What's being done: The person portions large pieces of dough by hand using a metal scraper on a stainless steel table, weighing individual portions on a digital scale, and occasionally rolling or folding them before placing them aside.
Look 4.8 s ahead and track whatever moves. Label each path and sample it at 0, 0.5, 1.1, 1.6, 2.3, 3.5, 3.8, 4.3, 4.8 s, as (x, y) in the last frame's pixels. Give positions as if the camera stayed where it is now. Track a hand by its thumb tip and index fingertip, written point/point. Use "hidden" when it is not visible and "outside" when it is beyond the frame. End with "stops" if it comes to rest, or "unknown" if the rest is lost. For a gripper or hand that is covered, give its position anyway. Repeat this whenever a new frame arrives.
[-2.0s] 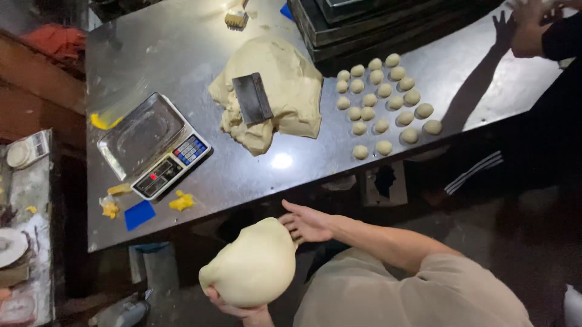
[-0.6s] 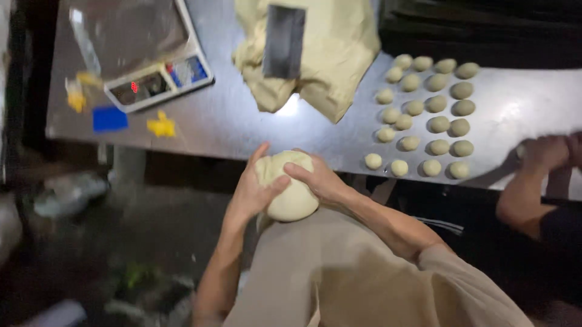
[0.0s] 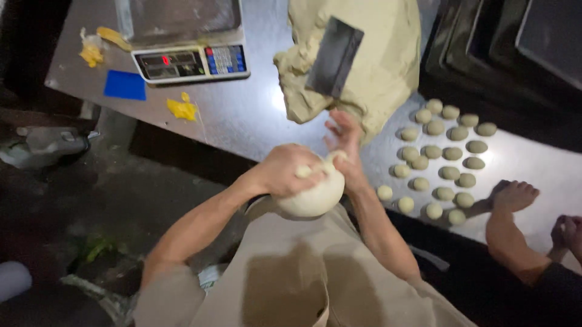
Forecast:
smooth dough ball: (311, 189) (299, 33) hidden hidden hidden hidden hidden hidden hidden
metal dough scraper: (335, 57) (335, 57) (335, 57) (317, 37) outside (372, 52) (338, 83) (301, 94) (298, 133)
large dough portion: hidden hidden hidden hidden (316, 107) (293, 143) (295, 145) (283, 135) outside
left hand: (320, 175)/(320, 172) outside (194, 81)/(201, 83) (249, 63)/(252, 61) (314, 46)/(315, 30) (324, 99)/(319, 71) (307, 98)/(314, 84) (276, 81)/(274, 64) outside
right hand: (338, 161)/(333, 122) outside outside (322, 37)/(340, 38) (327, 5)/outside (379, 45)/(389, 50) (336, 87)/(346, 88) (297, 104)/(308, 99) (292, 122)/(303, 118)

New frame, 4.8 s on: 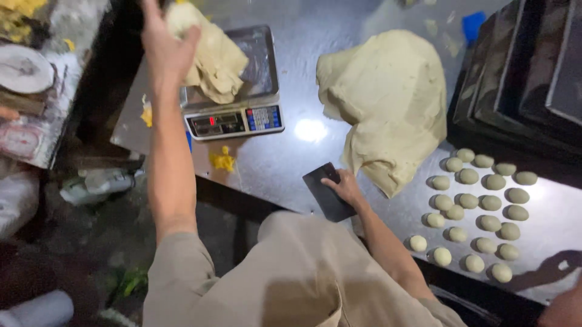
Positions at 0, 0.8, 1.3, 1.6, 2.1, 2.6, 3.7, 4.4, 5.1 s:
metal dough scraper: (328, 192) (328, 181) (325, 174) (309, 163) (271, 93) (226, 21) (286, 134) (390, 219) (329, 171)
large dough portion: (209, 55) (217, 53) (222, 52) (222, 52) (210, 65) (199, 69) (211, 73) stops
left hand: (199, 25)/outside (278, 225)/(272, 219) (274, 170)/(272, 162) (197, 52)/(196, 43) (216, 52)/(203, 16) (199, 32)/(186, 16) outside (348, 224)/(351, 213) (286, 181)/(289, 182)
right hand: (323, 181)/(333, 176) (324, 171)/(336, 163) (320, 161)/(332, 158) (309, 146)/(319, 146) (276, 79)/(283, 83) (231, 5)/(236, 7) (282, 115)/(287, 109) (402, 207)/(402, 204) (334, 156)/(337, 147)

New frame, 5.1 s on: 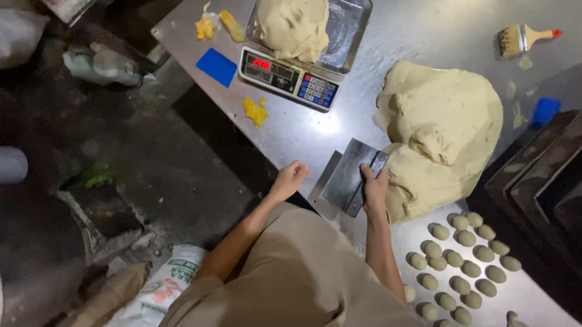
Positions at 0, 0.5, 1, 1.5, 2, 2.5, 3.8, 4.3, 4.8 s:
metal dough scraper: (355, 177) (359, 161) (326, 49) (295, 38) (296, 109) (366, 265) (380, 187) (370, 162) (353, 66)
large dough portion: (292, 25) outside (277, 11) outside (290, 29) (290, 29) (290, 29) (281, 7) (274, 17)
left hand: (305, 168)/(305, 170) (321, 21)/outside outside outside outside (359, 239)/(370, 230) (296, 72)/(296, 80) (305, 1)/outside (297, 0)/outside
right hand: (365, 166)/(370, 158) (373, 151)/(377, 149) (336, 34)/(345, 31) (302, 8)/(312, 8) (299, 93)/(308, 78) (383, 262)/(387, 260) (392, 184)/(400, 180) (384, 157)/(391, 156) (363, 51)/(371, 49)

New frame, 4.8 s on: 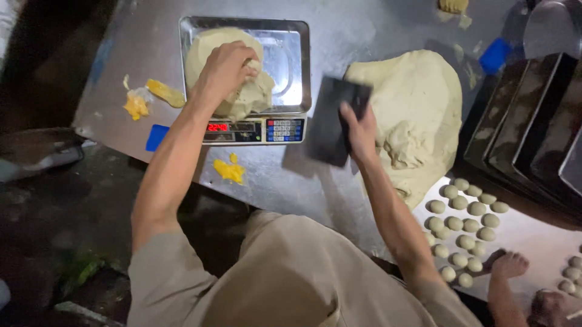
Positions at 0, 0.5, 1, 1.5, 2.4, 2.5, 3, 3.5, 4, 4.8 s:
metal dough scraper: (336, 121) (257, 121) (386, 217) (406, 246) (367, 194) (364, 187) (310, 76) (316, 182) (412, 250) (385, 202)
large dough portion: (227, 73) (229, 69) (240, 71) (252, 73) (252, 73) (252, 73) (250, 51) (244, 64) stops
dough scrap: hidden (234, 30) (355, 120) hidden hidden hidden hidden hidden hidden hidden
left hand: (256, 73)/(256, 61) (237, 20)/(238, 4) (368, 140)/(363, 51) (366, 230)/(366, 221) (278, 138)/(275, 129) (268, 110)/(255, 94) (250, 96)/(251, 84) (287, 189)/(266, 157) (405, 223)/(405, 207) (338, 214)/(340, 210)
right hand: (344, 107)/(349, 97) (252, 109)/(252, 93) (397, 208)/(398, 204) (415, 238)/(416, 232) (375, 183)/(378, 174) (372, 176)/(376, 168) (312, 73)/(324, 58) (313, 172)/(315, 160) (423, 243)/(426, 237) (391, 193)/(393, 183)

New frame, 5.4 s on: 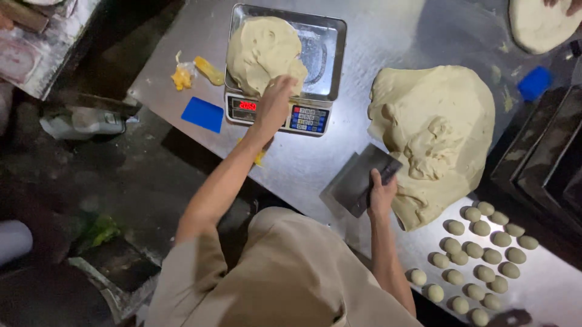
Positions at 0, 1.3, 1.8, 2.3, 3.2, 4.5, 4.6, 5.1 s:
metal dough scraper: (366, 180) (361, 215) (414, 253) (415, 192) (378, 146) (411, 242) (415, 249) (432, 178)
large dough portion: (265, 55) (285, 91) (285, 91) (285, 91) (272, 53) (268, 65) stops
left hand: (286, 95)/(294, 80) (419, 125)/(435, 99) (355, 235)/(353, 231) (342, 209)/(344, 209) (284, 95)/(273, 86) (446, 180)/(438, 164) (418, 196)/(413, 188) (289, 204)/(295, 210)
right hand: (374, 170)/(381, 163) (376, 211)/(380, 204) (432, 253)/(434, 249) (433, 191)/(438, 182) (387, 136)/(394, 129) (427, 240)/(433, 232) (432, 246)/(438, 238) (443, 178)/(450, 171)

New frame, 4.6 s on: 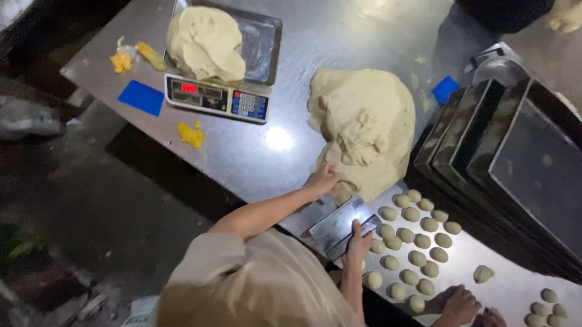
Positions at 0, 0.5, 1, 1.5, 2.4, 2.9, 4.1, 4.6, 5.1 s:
metal dough scraper: (345, 229) (358, 156) (350, 138) (344, 151) stops
large dough portion: (206, 44) (206, 44) (206, 44) (207, 32) (226, 71) (253, 156) (221, 231) (245, 245) (241, 250)
left hand: (343, 171)/(341, 165) (222, 180)/(229, 187) (195, 115)/(195, 117) (166, 44)/(159, 33) (212, 64)/(208, 42) (250, 131)/(261, 131) (200, 223)/(235, 211) (211, 248)/(237, 231) (227, 257)/(255, 247)
right hand: (356, 220)/(363, 214) (363, 151)/(370, 145) (363, 132)/(378, 129) (177, 54)/(167, 34) (236, 39)/(232, 22) (260, 152)/(260, 145) (279, 253)/(239, 249) (283, 263)/(265, 247) (283, 257)/(280, 252)

